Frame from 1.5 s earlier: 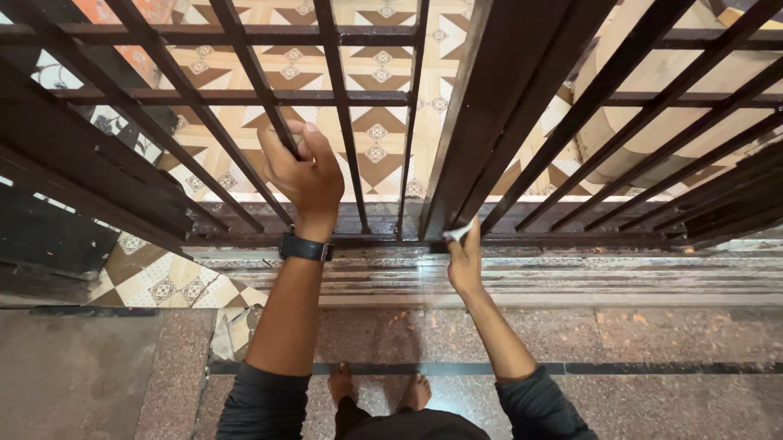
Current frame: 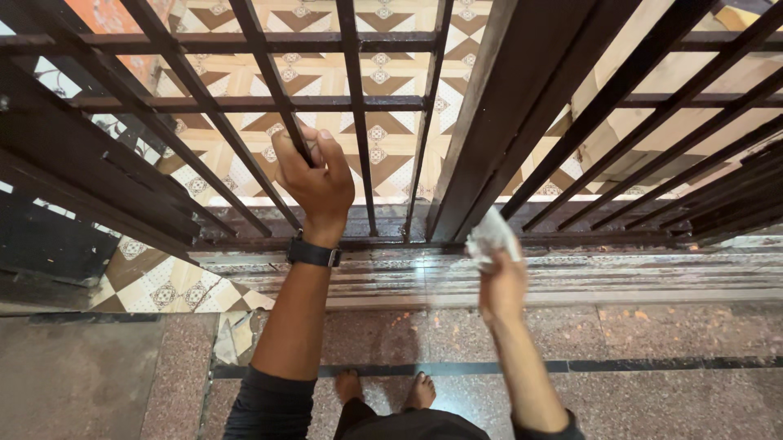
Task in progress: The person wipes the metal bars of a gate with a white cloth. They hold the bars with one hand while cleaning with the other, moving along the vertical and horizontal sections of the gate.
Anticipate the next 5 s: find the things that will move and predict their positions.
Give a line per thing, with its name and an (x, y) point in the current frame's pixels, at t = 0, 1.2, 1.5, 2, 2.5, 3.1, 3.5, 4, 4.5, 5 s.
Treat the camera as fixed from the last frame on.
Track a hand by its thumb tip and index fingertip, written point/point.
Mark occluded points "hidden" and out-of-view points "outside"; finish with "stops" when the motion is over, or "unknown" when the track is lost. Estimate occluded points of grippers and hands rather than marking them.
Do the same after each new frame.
white cloth: (492, 237) (574, 119) (535, 166) (498, 216) (561, 140) (487, 202) (555, 215) (597, 126) (524, 209) (592, 137)
left hand: (321, 131)/(317, 141) (313, 128)/(312, 139) (307, 129)/(306, 139) (313, 132)/(305, 139) (303, 139)/(288, 130) (414, 166)/(355, 128) (404, 122)/(402, 130) stops
right hand: (494, 247)/(495, 222) (578, 115)/(587, 106) (536, 166)/(542, 158) (495, 216)/(505, 210) (566, 138)/(578, 122) (487, 206)/(496, 199) (561, 220)/(574, 205) (603, 119)/(599, 122) (529, 206)/(528, 205) (598, 141)/(595, 134)

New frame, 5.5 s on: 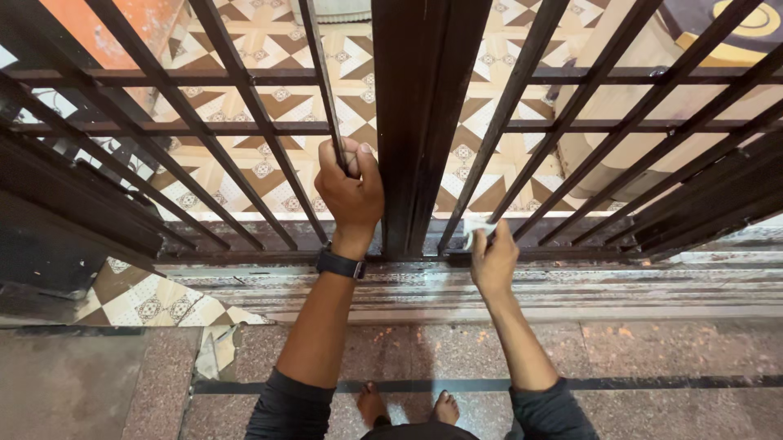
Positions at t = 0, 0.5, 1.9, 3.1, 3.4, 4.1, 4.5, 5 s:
white cloth: (478, 231) (511, 180) (578, 155) (561, 169) (512, 218) (582, 262) (462, 258) (546, 258)
left hand: (361, 143)/(357, 152) (361, 142)/(356, 151) (355, 143)/(353, 154) (492, 218)/(462, 183) (501, 170)/(455, 137) (468, 146)/(460, 148) (463, 148)/(453, 142) (462, 150)/(452, 146)
right hand: (481, 227)/(486, 222) (516, 181)/(521, 168) (588, 154)/(581, 153) (565, 166)/(561, 164) (512, 214)/(515, 210) (585, 267)/(586, 254) (469, 261)/(466, 249) (552, 263)/(553, 247)

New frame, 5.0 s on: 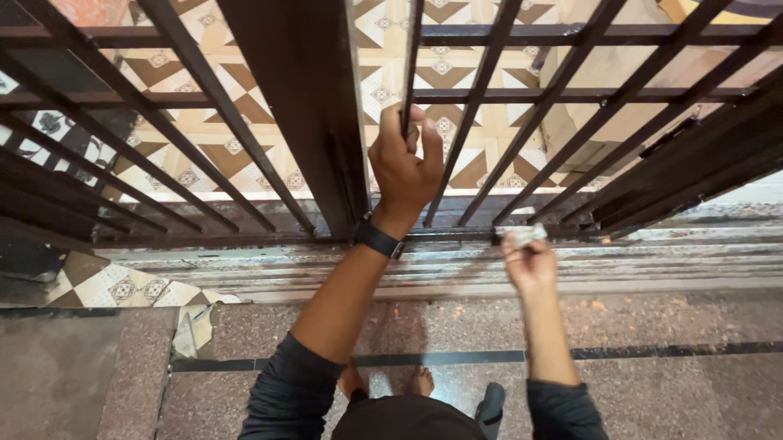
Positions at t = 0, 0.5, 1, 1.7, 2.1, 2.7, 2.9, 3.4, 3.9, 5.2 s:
white cloth: (522, 235) (561, 236) (523, 236) (451, 235) (551, 228) (443, 231) (454, 227) (481, 216) (550, 206) (587, 227)
left hand: (430, 120)/(420, 116) (429, 119)/(419, 112) (429, 120)/(419, 112) (419, 117)/(410, 111) (420, 118)/(415, 111) (424, 117)/(415, 111) (427, 120)/(417, 111) (431, 117)/(419, 108) (430, 114)/(417, 102) (373, 105)/(364, 103)
right hand: (528, 240)/(530, 224) (561, 237)/(568, 220) (515, 247)/(513, 230) (433, 263)/(441, 232) (519, 248)/(552, 220) (426, 256)/(436, 229) (400, 254)/(402, 243) (460, 246)/(476, 209) (514, 240)/(551, 189) (578, 244)/(587, 213)

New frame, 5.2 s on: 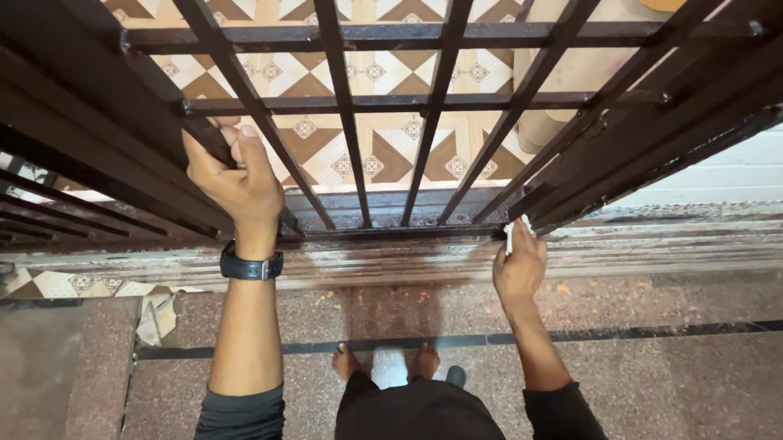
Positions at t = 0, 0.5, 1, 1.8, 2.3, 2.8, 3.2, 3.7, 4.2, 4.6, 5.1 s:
white cloth: (515, 231) (513, 216) (583, 204) (610, 143) (561, 176) (514, 213) (580, 162) (569, 173) (517, 233) (531, 171) (522, 166)
left hand: (245, 125)/(236, 122) (245, 125)/(238, 123) (255, 134)/(248, 127) (254, 135)/(248, 129) (258, 137)/(249, 130) stops
right hand: (508, 247)/(514, 217) (504, 231)/(509, 206) (588, 212)/(579, 199) (620, 140)/(631, 121) (568, 171)/(563, 165) (514, 210)/(512, 207) (587, 161)/(595, 149) (577, 166)/(569, 162) (520, 228)/(522, 223) (526, 178)/(537, 152) (533, 170)/(531, 162)

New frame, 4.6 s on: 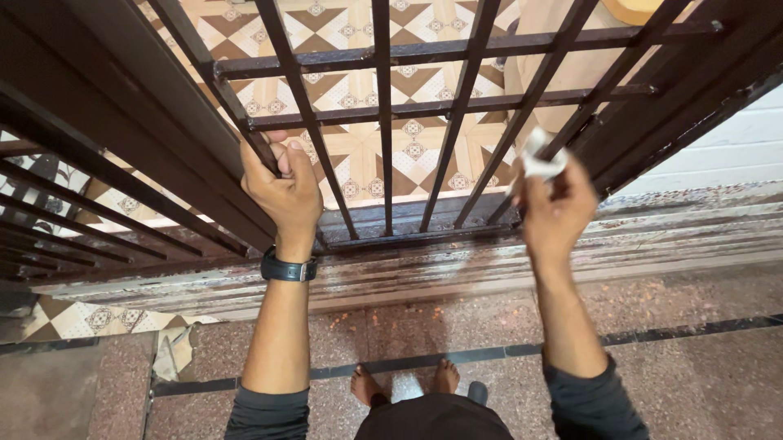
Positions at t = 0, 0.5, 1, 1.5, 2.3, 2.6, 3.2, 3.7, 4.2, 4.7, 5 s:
white cloth: (538, 160) (529, 158) (491, 213) (544, 130) (489, 208) (490, 211) (502, 130) (475, 188) (467, 231) (449, 173) (439, 168)
left hand: (289, 142)/(282, 136) (290, 140)/(283, 136) (292, 141)/(283, 137) (295, 145)/(281, 136) (347, 150)/(332, 145) (342, 139)/(345, 155) stops
right hand: (534, 167)/(542, 142) (539, 160)/(537, 153) (492, 213)/(494, 211) (557, 130)/(555, 127) (492, 209)/(494, 207) (492, 217)/(497, 204) (498, 126)/(496, 125) (475, 183)/(472, 181) (463, 239)/(466, 220) (448, 181)/(455, 142) (442, 176)/(445, 152)

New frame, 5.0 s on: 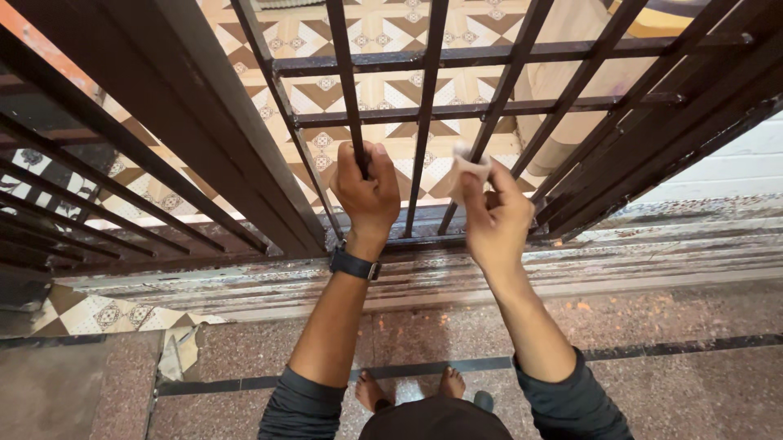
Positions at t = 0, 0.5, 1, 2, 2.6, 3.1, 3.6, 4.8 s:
white cloth: (467, 169) (542, 114) (522, 124) (536, 84) (594, 80) (671, 85) (702, 59) (436, 99)
right hand: (471, 176)/(474, 153) (544, 115)/(557, 105) (530, 126)/(545, 106) (539, 80)/(550, 40) (612, 62)/(614, 28) (688, 85)/(695, 43) (722, 69)/(728, 22) (452, 78)/(446, 51)

